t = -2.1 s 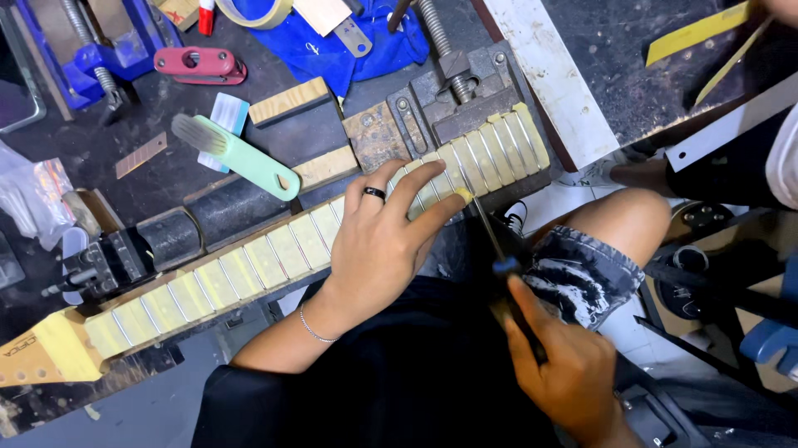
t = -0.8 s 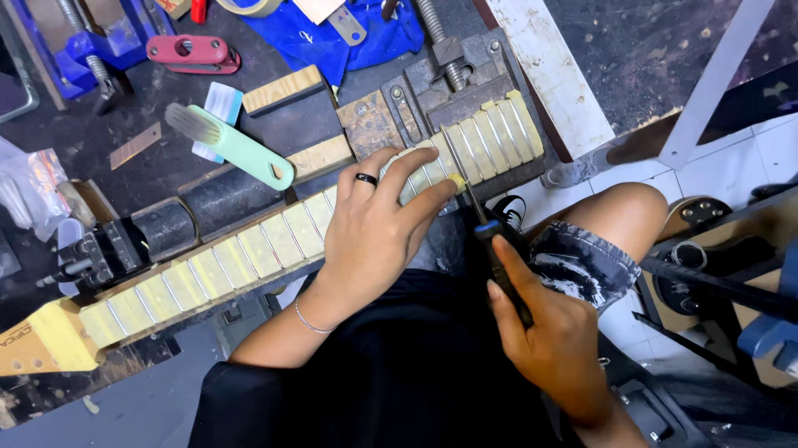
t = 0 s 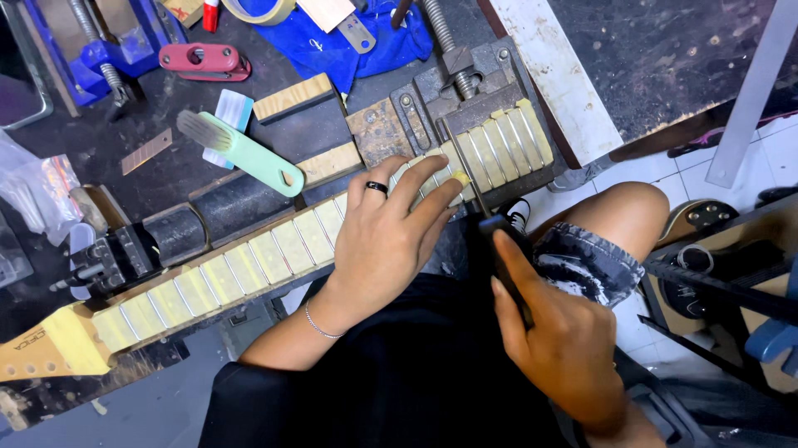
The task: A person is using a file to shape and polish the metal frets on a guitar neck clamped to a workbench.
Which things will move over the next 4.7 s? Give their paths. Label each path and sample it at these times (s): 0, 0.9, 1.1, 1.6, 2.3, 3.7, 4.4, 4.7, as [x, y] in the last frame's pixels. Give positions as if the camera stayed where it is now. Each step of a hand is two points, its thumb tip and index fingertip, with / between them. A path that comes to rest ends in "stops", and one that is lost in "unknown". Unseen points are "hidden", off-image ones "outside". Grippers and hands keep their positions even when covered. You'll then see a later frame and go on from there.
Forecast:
metal file with black and blue handle: [493, 223] [505, 256] [503, 250] [516, 283] [506, 255] [518, 261] [518, 247] [516, 245]
left hand: [446, 203]/[455, 184] [447, 203]/[454, 182] [449, 202]/[456, 185] [449, 202]/[459, 192] [456, 203]/[457, 187] [462, 206]/[468, 170] [472, 199]/[470, 140] [470, 197]/[461, 139]
right hand: [498, 285]/[503, 237] [510, 316]/[517, 271] [514, 314]/[516, 267] [526, 343]/[533, 300] [518, 317]/[521, 267] [533, 316]/[530, 265] [536, 300]/[532, 249] [539, 301]/[532, 248]

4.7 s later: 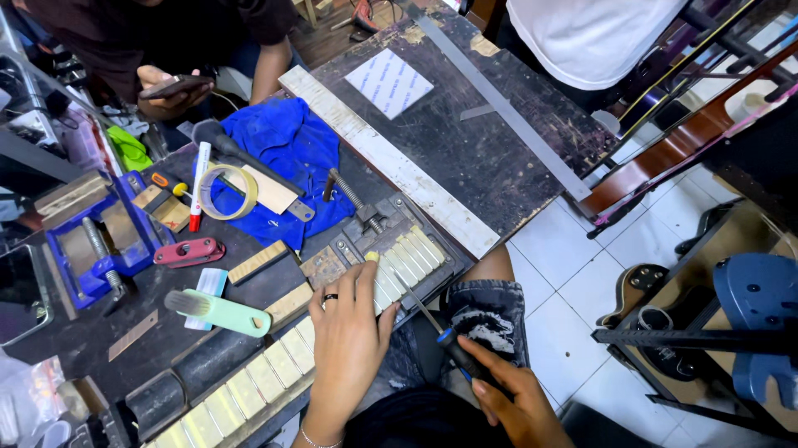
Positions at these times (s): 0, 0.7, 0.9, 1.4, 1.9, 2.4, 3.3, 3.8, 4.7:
metal file with black and blue handle: [446, 335] [443, 342] [443, 341] [446, 338] [460, 334] [447, 366] [450, 367] [429, 336] [441, 322]
left hand: [394, 304]/[374, 264] [395, 301]/[370, 256] [395, 298]/[366, 255] [398, 303]/[364, 251] [399, 303]/[362, 243] [361, 328]/[382, 313] [353, 331]/[382, 308] [353, 329]/[383, 306] [357, 332]/[386, 313]
right hand: [476, 376]/[461, 335] [471, 383]/[457, 340] [472, 382]/[458, 340] [475, 377]/[463, 337] [486, 381]/[476, 336] [472, 417]/[462, 378] [474, 414]/[466, 378] [451, 384]/[442, 344] [462, 374]/[458, 335]

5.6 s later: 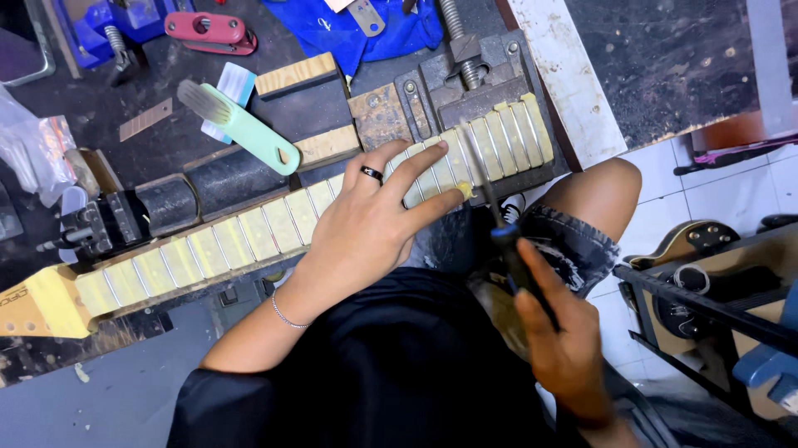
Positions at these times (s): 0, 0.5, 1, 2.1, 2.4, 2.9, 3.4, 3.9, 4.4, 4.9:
metal file with black and blue handle: [504, 233] [511, 288] [507, 276] [506, 266] [506, 261] [510, 261] [510, 264] [505, 263] [501, 233] [498, 228]
left hand: [414, 204]/[453, 196] [408, 200]/[454, 196] [410, 201]/[455, 192] [406, 203]/[453, 180] [406, 205]/[451, 180] [414, 199]/[454, 185] [406, 201]/[454, 193] [429, 197]/[449, 176] stops
right hand: [524, 296]/[524, 246] [533, 347]/[529, 301] [532, 336]/[526, 290] [521, 324]/[524, 275] [532, 322]/[527, 272] [539, 320]/[533, 272] [540, 320]/[530, 272] [533, 322]/[527, 271] [529, 290]/[521, 240] [528, 285]/[519, 232]

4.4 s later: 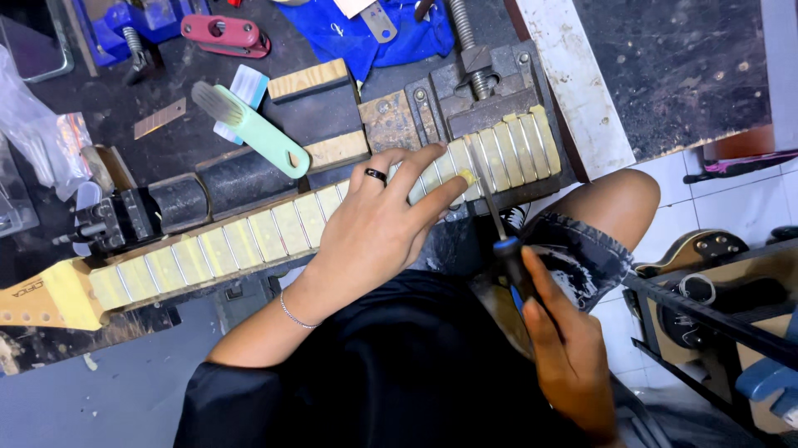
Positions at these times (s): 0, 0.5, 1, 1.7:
metal file with black and blue handle: [506, 245] [503, 240] [509, 259] [494, 223]
right hand: [532, 303]/[526, 252] [531, 298]/[524, 245] [541, 315]/[533, 263] [512, 286]/[514, 233]

